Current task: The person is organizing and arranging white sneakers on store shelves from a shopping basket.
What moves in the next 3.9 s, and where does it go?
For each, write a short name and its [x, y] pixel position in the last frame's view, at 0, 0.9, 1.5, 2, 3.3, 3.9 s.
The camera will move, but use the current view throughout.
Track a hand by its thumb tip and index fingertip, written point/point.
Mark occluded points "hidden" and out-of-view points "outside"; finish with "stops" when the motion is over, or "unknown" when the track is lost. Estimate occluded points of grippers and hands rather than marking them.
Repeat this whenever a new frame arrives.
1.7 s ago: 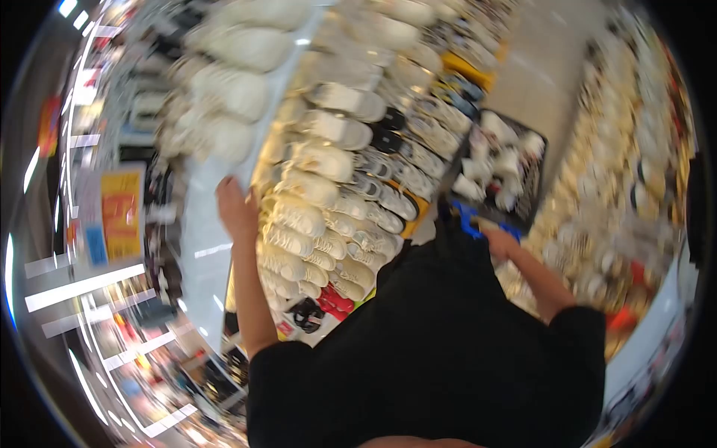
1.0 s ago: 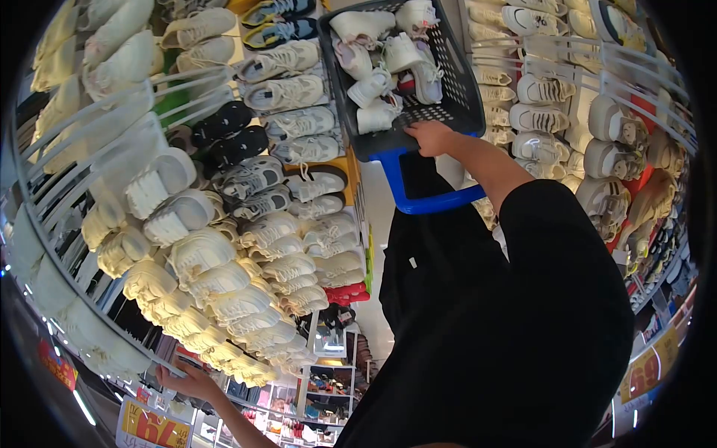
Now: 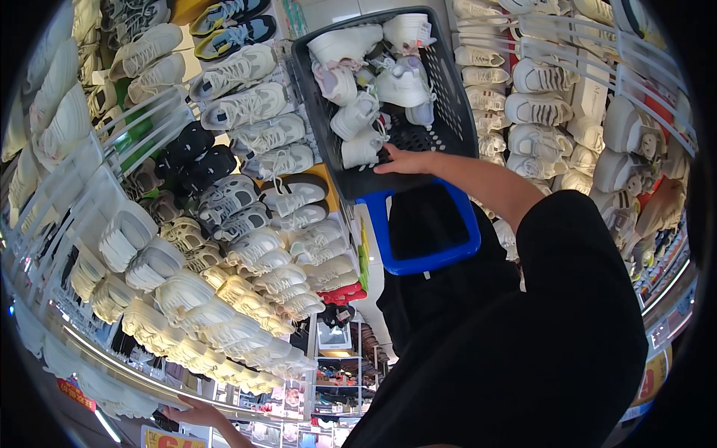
pair of white sneakers with green laces: [360, 131] [361, 138] [366, 166] [383, 250] [333, 94] [329, 95]
right hand: [375, 171]/[382, 145] [357, 126]/[362, 128] [367, 150]/[365, 153] [391, 199]/[370, 188] [334, 113]/[347, 104] [331, 106]/[339, 104]

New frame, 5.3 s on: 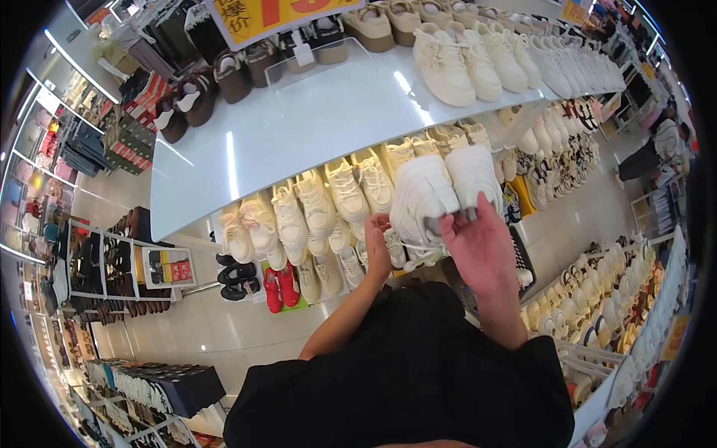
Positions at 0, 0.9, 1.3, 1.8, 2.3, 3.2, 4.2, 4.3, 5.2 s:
pair of white sneakers with green laces: [446, 193] [333, 128] [355, 108] [353, 107] [348, 99] [340, 92] [336, 90] [335, 88] [332, 94]
left hand: [378, 227]/[385, 214] [334, 182]/[336, 175] [353, 177]/[302, 171] [365, 158]/[312, 144] [356, 144]/[306, 129] [351, 132]/[304, 117] [336, 131]/[294, 120] [317, 126]/[276, 124] [292, 96]/[268, 92]
right hand: [483, 194]/[465, 190] [341, 41]/[330, 43] [395, 131]/[413, 92] [387, 144]/[407, 100] [374, 136]/[399, 95] [368, 127]/[390, 88] [376, 121]/[391, 85] [387, 101]/[404, 75] [369, 67]/[366, 62]

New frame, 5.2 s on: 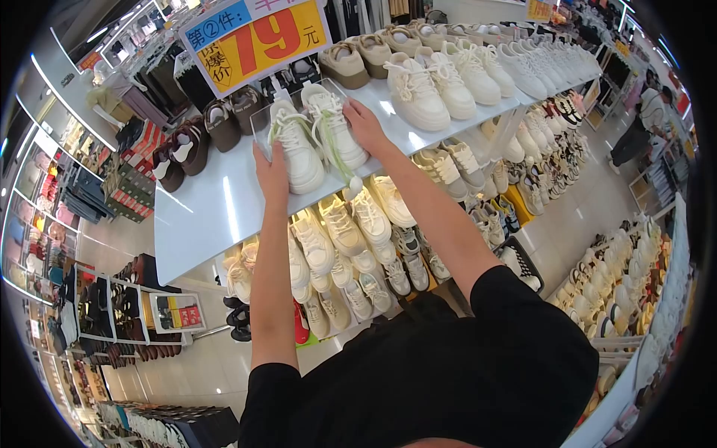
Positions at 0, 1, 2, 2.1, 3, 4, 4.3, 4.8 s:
gray shopping basket with blue handle: [519, 264] [519, 264] [519, 264] [519, 264] [519, 264] [508, 289] [504, 291] [511, 290]
pair of white sneakers with green laces: [315, 137] [315, 134] [351, 128] [359, 125] [370, 123] [376, 131] stops
clear acrylic shoe stand: [304, 116] [303, 114] [344, 104] [354, 101] [366, 104] hidden hidden hidden
left hand: [277, 142]/[256, 141] [277, 145]/[260, 142] [314, 136]/[294, 131] [320, 135]/[301, 129] [326, 130]/[295, 130] [330, 203]/[315, 185] [346, 228]/[324, 214] [477, 280]/[472, 266]
right hand: [345, 106]/[344, 101] [333, 133]/[351, 97] [374, 127]/[390, 94] [382, 124]/[400, 93] [393, 155]/[403, 128] [480, 322]/[486, 317] [478, 319]/[479, 312] [484, 325]/[488, 317]

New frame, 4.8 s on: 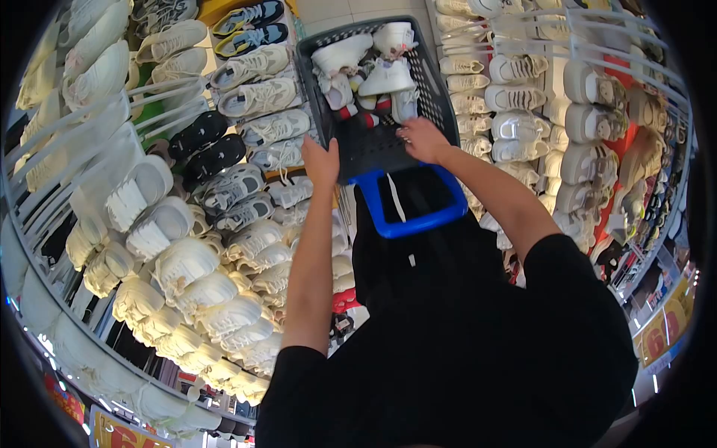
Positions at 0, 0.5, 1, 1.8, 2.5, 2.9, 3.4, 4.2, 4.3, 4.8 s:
gray shopping basket with blue handle: [375, 101] [385, 93] [393, 70] [409, 72] [397, 76] [383, 81] [378, 84] [382, 103] [376, 83] [375, 83]
left hand: [332, 140]/[307, 135] [318, 108]/[308, 116] [321, 100]/[307, 108] [323, 101]/[308, 109] [323, 90]/[321, 104] [317, 89]/[309, 102] [317, 89]/[311, 101] unknown
right hand: [411, 144]/[402, 127] [429, 78]/[433, 86] [430, 74]/[436, 81] [432, 77]/[434, 83] [438, 77]/[439, 83] stops

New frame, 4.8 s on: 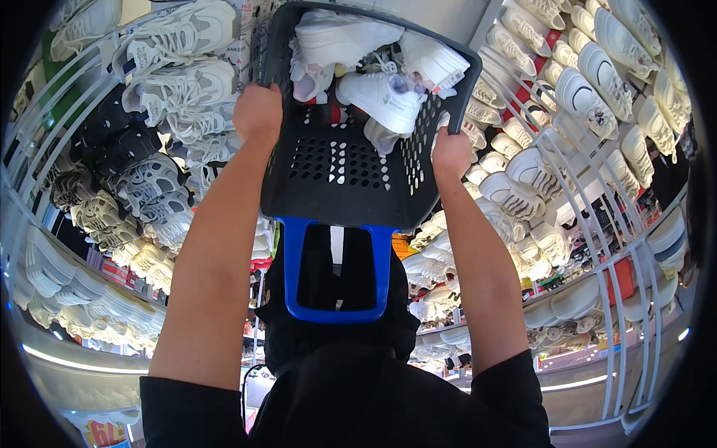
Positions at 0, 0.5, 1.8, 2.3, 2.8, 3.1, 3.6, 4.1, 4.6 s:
gray shopping basket with blue handle: [358, 120] [356, 120] [347, 133] [345, 133] [345, 138] [348, 135] [347, 130] [335, 110] hidden
pair of white sneakers with lilac trim: [384, 105] [384, 105] [384, 99] [390, 90] [397, 84] [386, 90] [387, 88] [370, 81] hidden
left hand: [272, 85]/[260, 96] [272, 85]/[260, 96] [278, 98]/[280, 100] [275, 101]/[278, 101] [274, 101]/[278, 100] [275, 101]/[279, 102] [277, 95]/[282, 95] [284, 86]/[291, 84] unknown
right hand: [445, 126]/[449, 139] [445, 129]/[448, 139] [357, 144]/[365, 131] [366, 128]/[378, 131] [379, 142]/[383, 139] [353, 155]/[358, 144] [374, 160]/[368, 148] [338, 138]/[333, 128] [288, 97]/[288, 92]

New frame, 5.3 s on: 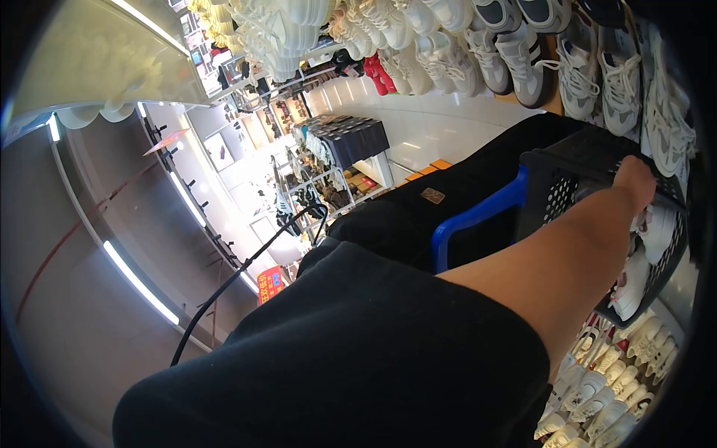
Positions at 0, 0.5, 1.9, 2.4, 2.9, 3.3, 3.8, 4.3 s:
gray shopping basket with blue handle: hidden hidden hidden hidden [587, 251] [604, 253] [586, 281] [498, 325]
pair of white sneakers with lilac trim: hidden hidden hidden hidden [602, 223] [600, 230] [565, 247] [551, 280]

